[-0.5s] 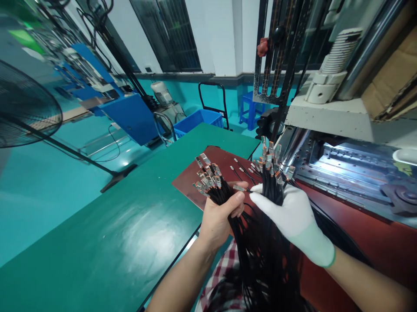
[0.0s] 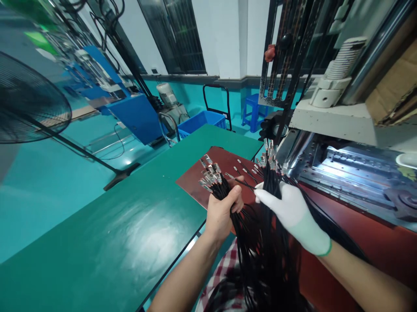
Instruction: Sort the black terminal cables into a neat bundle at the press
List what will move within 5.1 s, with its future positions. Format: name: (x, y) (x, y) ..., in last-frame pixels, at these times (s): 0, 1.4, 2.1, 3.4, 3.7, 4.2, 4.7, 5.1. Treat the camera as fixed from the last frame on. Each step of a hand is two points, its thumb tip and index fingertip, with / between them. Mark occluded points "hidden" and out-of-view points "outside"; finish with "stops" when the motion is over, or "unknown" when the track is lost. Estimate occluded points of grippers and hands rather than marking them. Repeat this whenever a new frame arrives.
bundle of black cables with metal connectors: (238, 222) (229, 223) (231, 225) (234, 225) (234, 225) (233, 226) (234, 225) (236, 224)
smaller bunch of black cables with metal connectors: (275, 217) (265, 218) (270, 218) (271, 220) (269, 221) (275, 225) (276, 224) (273, 221)
left hand: (242, 185)/(243, 182) (238, 186)/(237, 191) (240, 187)/(245, 188) (241, 189)/(239, 188) (240, 188)/(240, 187) (242, 192)/(241, 188) (242, 191)/(244, 187) (246, 190)/(248, 184)
right hand: (254, 189)/(254, 190) (247, 204)/(255, 211) (252, 194)/(254, 210) (253, 192)/(256, 210) (250, 194)/(255, 211) (255, 198)/(258, 203) (256, 199)/(259, 200) (254, 195)/(256, 203)

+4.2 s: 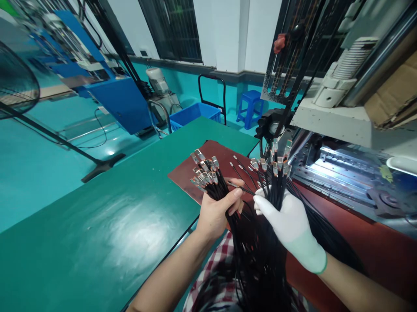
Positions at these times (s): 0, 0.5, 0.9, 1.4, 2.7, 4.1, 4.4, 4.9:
left hand: (243, 189)/(242, 185) (243, 187)/(244, 184) (247, 186)/(248, 180) (244, 186)/(247, 189) (241, 179)/(240, 194) (246, 180)/(242, 190) (249, 180)/(250, 175) (246, 178)/(246, 178)
right hand: (255, 195)/(257, 200) (255, 196)/(258, 197) (254, 192)/(255, 200) (256, 190)/(254, 187) (259, 191)/(257, 196) (257, 194)/(261, 196) (255, 197)/(259, 207) (252, 210)/(257, 211)

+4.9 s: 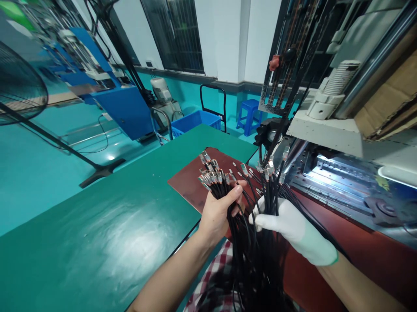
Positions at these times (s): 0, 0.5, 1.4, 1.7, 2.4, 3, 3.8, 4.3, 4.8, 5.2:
bundle of black cables with metal connectors: (237, 226) (238, 225) (243, 228) (242, 228) (244, 236) (241, 234) (241, 231) stops
smaller bunch of black cables with metal connectors: (271, 225) (273, 225) (267, 229) (268, 228) (284, 224) (277, 222) (268, 232) (274, 230) stops
left hand: (244, 186)/(244, 185) (245, 188)/(245, 189) (255, 191)/(253, 195) (253, 189)/(254, 191) (259, 200)/(258, 200) (250, 196)/(251, 197) (255, 196)/(249, 202) (251, 192)/(253, 192) (256, 194)/(255, 196) (250, 191)/(246, 198)
right hand: (250, 217)/(255, 219) (252, 208)/(256, 216) (252, 210)/(254, 216) (255, 206)/(256, 210) (262, 176)/(270, 199) (260, 193)/(257, 183) (250, 212)/(249, 210) (258, 211)/(257, 212) (251, 210)/(252, 216) (261, 203)/(259, 210)

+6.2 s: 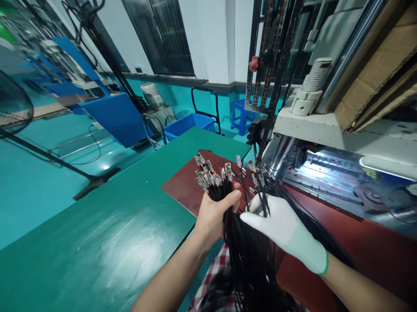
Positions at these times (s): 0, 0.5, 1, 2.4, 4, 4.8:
bundle of black cables with metal connectors: (234, 228) (233, 228) (235, 232) (232, 230) (233, 231) outside
smaller bunch of black cables with metal connectors: (265, 225) (264, 223) (270, 219) (270, 228) hidden hidden
left hand: (242, 190)/(238, 188) (243, 189)/(240, 191) (249, 194)/(238, 202) (238, 191)/(238, 203) (241, 195)/(236, 194) unknown
right hand: (243, 215)/(252, 217) (240, 219)/(247, 220) (242, 171)/(240, 168) (250, 206)/(249, 203) (245, 203)/(249, 229) (263, 249)/(231, 205)

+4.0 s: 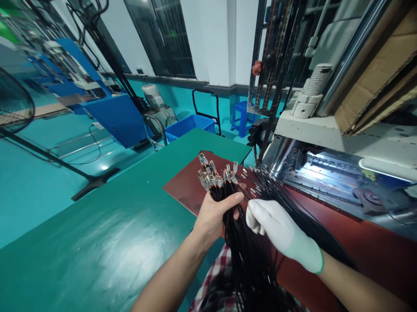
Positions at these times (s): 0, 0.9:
bundle of black cables with metal connectors: (237, 231) (263, 310)
left hand: (244, 194)/(239, 194) (233, 168)/(275, 200)
right hand: (248, 202)/(252, 229) (269, 244)/(236, 204)

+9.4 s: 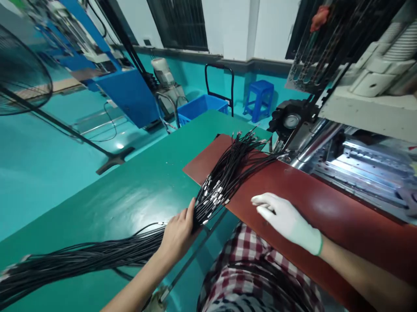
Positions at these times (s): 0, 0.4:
bundle of black cables with metal connectors: (121, 252) (113, 268)
left hand: (197, 223)/(193, 199) (187, 228)/(185, 207)
right hand: (260, 208)/(253, 203) (208, 172)/(205, 186)

